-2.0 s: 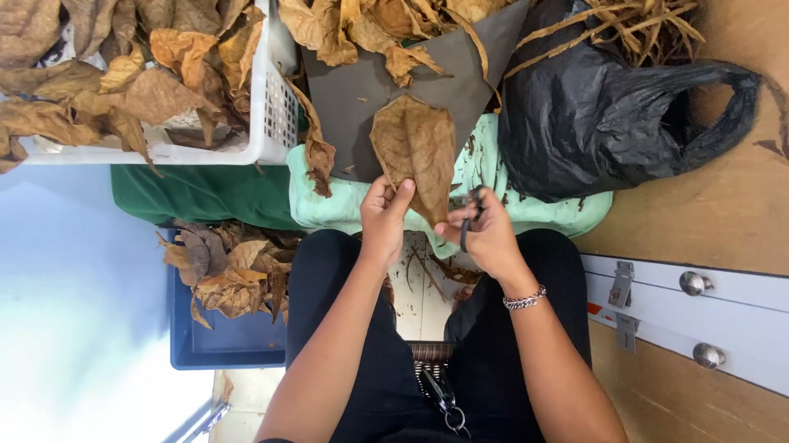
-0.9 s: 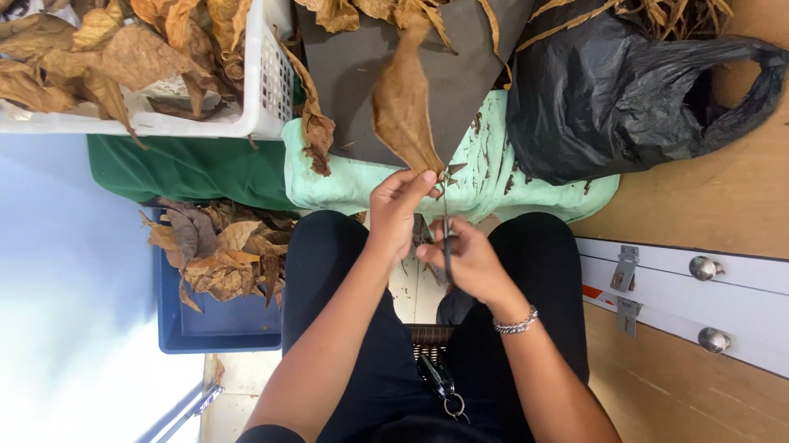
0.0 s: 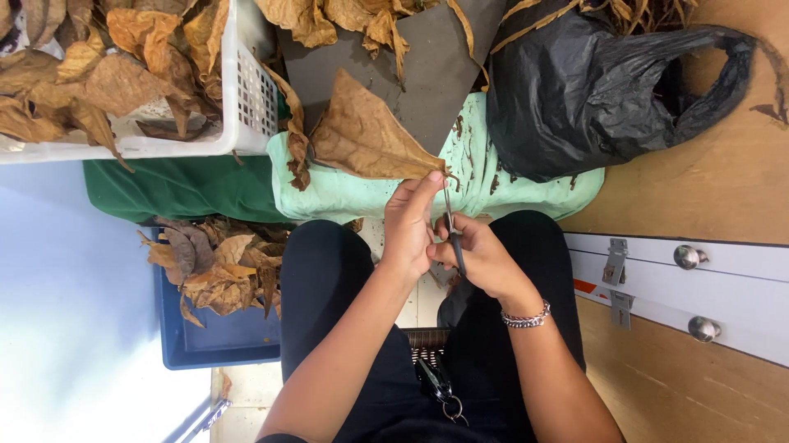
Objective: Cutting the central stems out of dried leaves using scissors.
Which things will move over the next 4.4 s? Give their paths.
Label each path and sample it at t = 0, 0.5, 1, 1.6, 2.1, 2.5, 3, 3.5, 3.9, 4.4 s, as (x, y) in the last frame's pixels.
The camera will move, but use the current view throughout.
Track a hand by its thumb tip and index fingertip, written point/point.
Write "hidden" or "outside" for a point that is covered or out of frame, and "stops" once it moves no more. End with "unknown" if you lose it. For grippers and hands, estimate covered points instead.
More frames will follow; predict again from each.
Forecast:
broad dried brown leaf: (367, 133) (386, 134) (408, 157) outside outside outside (398, 173) (400, 166) (438, 135) (417, 126)
black-handled scissors: (452, 229) (468, 222) (489, 213) (668, 50) (658, 44) (677, 50) (485, 212) (472, 215) (486, 193) (442, 246)
left hand: (441, 169)/(431, 188) (464, 182)/(455, 196) (483, 180)/(473, 188) outside/(636, 80) (664, 6)/(626, 52) (627, 28)/(622, 44) (433, 254)/(437, 231) (436, 243)/(440, 219) (436, 206)/(435, 209) (428, 199)/(427, 201)
right hand: (424, 249)/(438, 240) (437, 234)/(452, 234) (458, 221)/(477, 236) (636, 52)/(596, 115) (667, 45)/(589, 118) (658, 49)/(599, 113) (449, 225)/(452, 227) (434, 221)/(445, 220) (443, 194)/(449, 207) (415, 255)/(430, 265)

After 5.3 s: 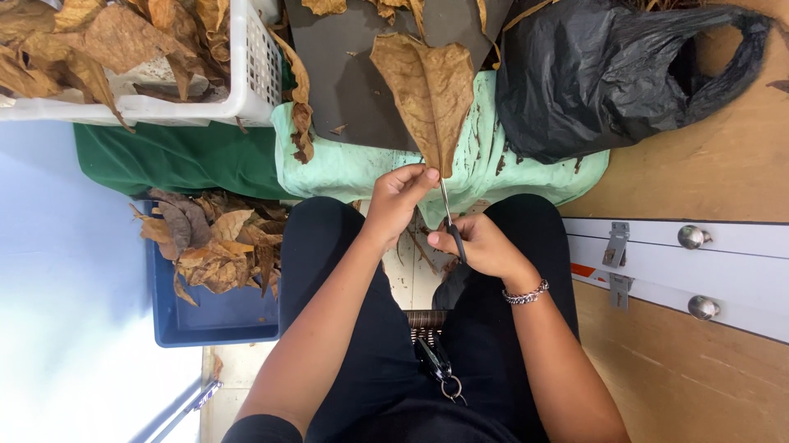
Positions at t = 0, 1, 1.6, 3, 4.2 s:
left hand: (437, 169)/(439, 173) (441, 175)/(441, 181) (438, 179)/(434, 193) stops
right hand: (428, 238)/(449, 255) (427, 225)/(442, 248) (424, 228)/(444, 252) (427, 227)/(446, 256) (431, 220)/(447, 254)

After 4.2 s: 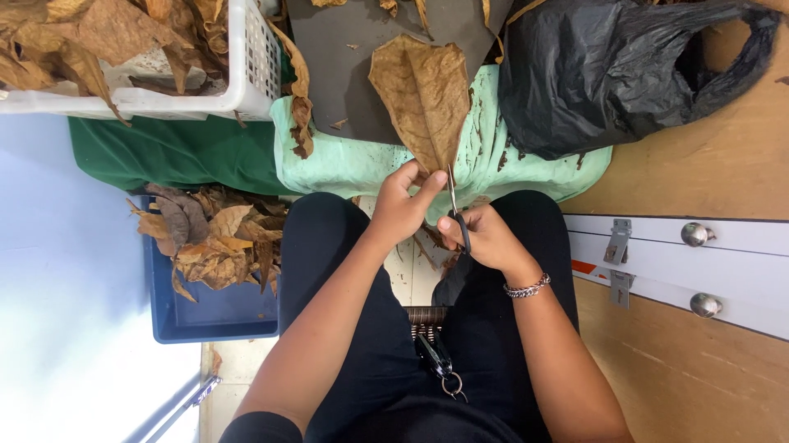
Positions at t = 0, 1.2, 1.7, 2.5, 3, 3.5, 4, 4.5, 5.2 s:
broad dried brown leaf: (424, 97) (425, 96) (430, 104) (441, 116) (437, 117) (439, 122) (444, 126) (448, 131) (437, 128)
left hand: (445, 174)/(438, 188) (441, 177)/(432, 184) (442, 185)/(434, 199) (446, 191)/(437, 211) (440, 178)/(430, 192) (447, 180)/(448, 194) (448, 188)/(453, 195) (451, 194)/(457, 199) (441, 172)/(434, 188)
right hand: (432, 217)/(448, 251) (435, 233)/(455, 254) (436, 235)/(460, 258) (442, 232)/(462, 251) (440, 236)/(463, 252) (438, 234)/(459, 252) (441, 230)/(459, 249) (443, 223)/(456, 245) (435, 229)/(455, 251)

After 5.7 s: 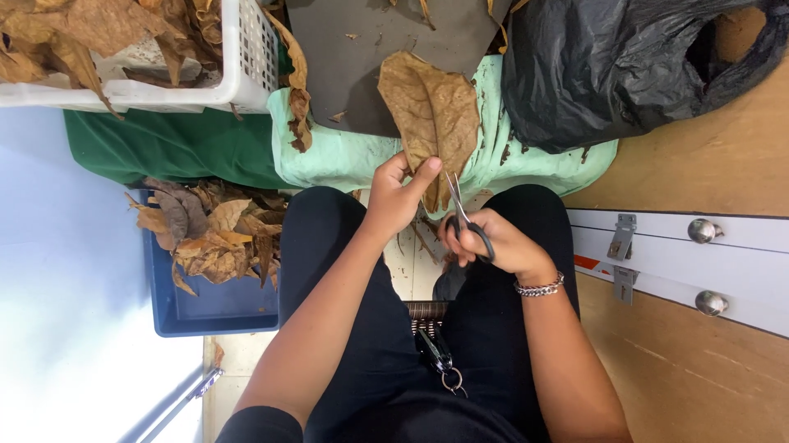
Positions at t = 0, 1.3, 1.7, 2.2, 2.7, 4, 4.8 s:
broad dried brown leaf: (432, 117) (454, 125) (453, 126) (456, 130) (453, 132) (452, 141) (458, 141)
left hand: (441, 161)/(435, 175) (451, 170)/(444, 159) (454, 174)/(448, 166) (457, 184)/(450, 178) (457, 185)/(451, 178) (450, 174)/(447, 179) (455, 179)/(449, 182)
right hand: (455, 237)/(454, 256) (442, 218)/(448, 243) (446, 210)/(452, 243) (453, 204)/(457, 240) (451, 204)/(460, 236) (444, 214)/(456, 244) (449, 209)/(453, 242)

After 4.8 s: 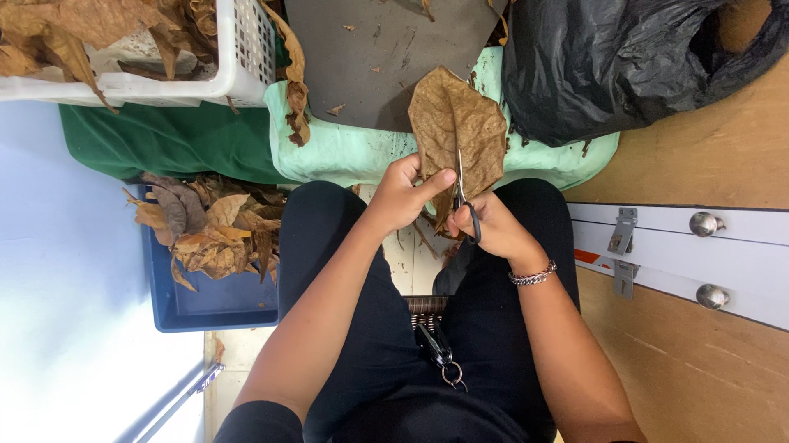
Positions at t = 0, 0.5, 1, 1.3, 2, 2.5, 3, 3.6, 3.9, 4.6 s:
broad dried brown leaf: (457, 134) (459, 132) (464, 134) (468, 136) (453, 143) (457, 145) (459, 146) (462, 150) (461, 152) (456, 159)
left hand: (455, 172)/(449, 176) (457, 174)/(454, 175) (457, 178)/(456, 176) (459, 182)/(457, 181) (441, 174)/(440, 182) (449, 172)/(425, 193) (454, 174)/(422, 196) (460, 181)/(414, 202) (450, 169)/(450, 151) (439, 175)/(440, 178)
right hand: (448, 203)/(453, 236) (445, 195)/(462, 235) (446, 191)/(466, 233) (464, 205)/(452, 188) (445, 204)/(450, 217) (453, 201)/(455, 221) (454, 197)/(456, 216) (454, 194)/(452, 203) (454, 205)/(456, 216) (446, 207)/(452, 229)

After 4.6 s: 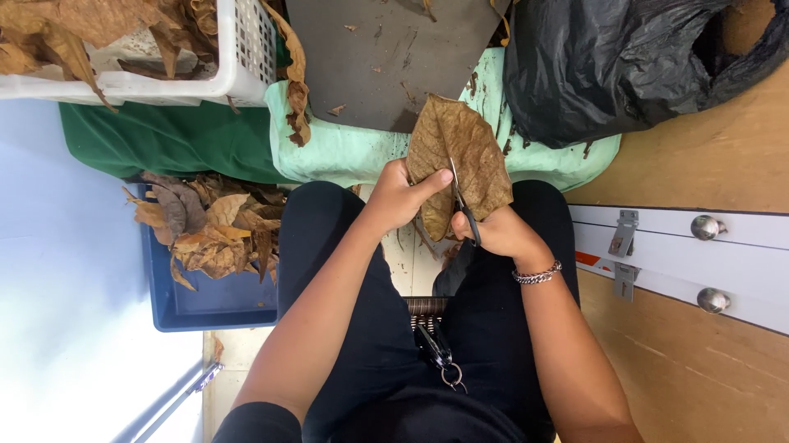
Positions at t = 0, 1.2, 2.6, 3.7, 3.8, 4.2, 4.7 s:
black-handled scissors: (461, 201) (463, 200) (462, 202) (466, 217) stops
left hand: (441, 176)/(441, 179) (452, 168)/(451, 162) (443, 171)/(444, 176) (445, 173)/(446, 179) (444, 170)/(447, 174) (447, 179)/(449, 176) (453, 182)/(455, 173)
right hand: (447, 209)/(453, 230) (450, 212)/(458, 224) (448, 212)/(451, 189) (457, 231)/(471, 254) (456, 233)/(469, 256) (457, 229)/(468, 255) (464, 226)/(471, 255)

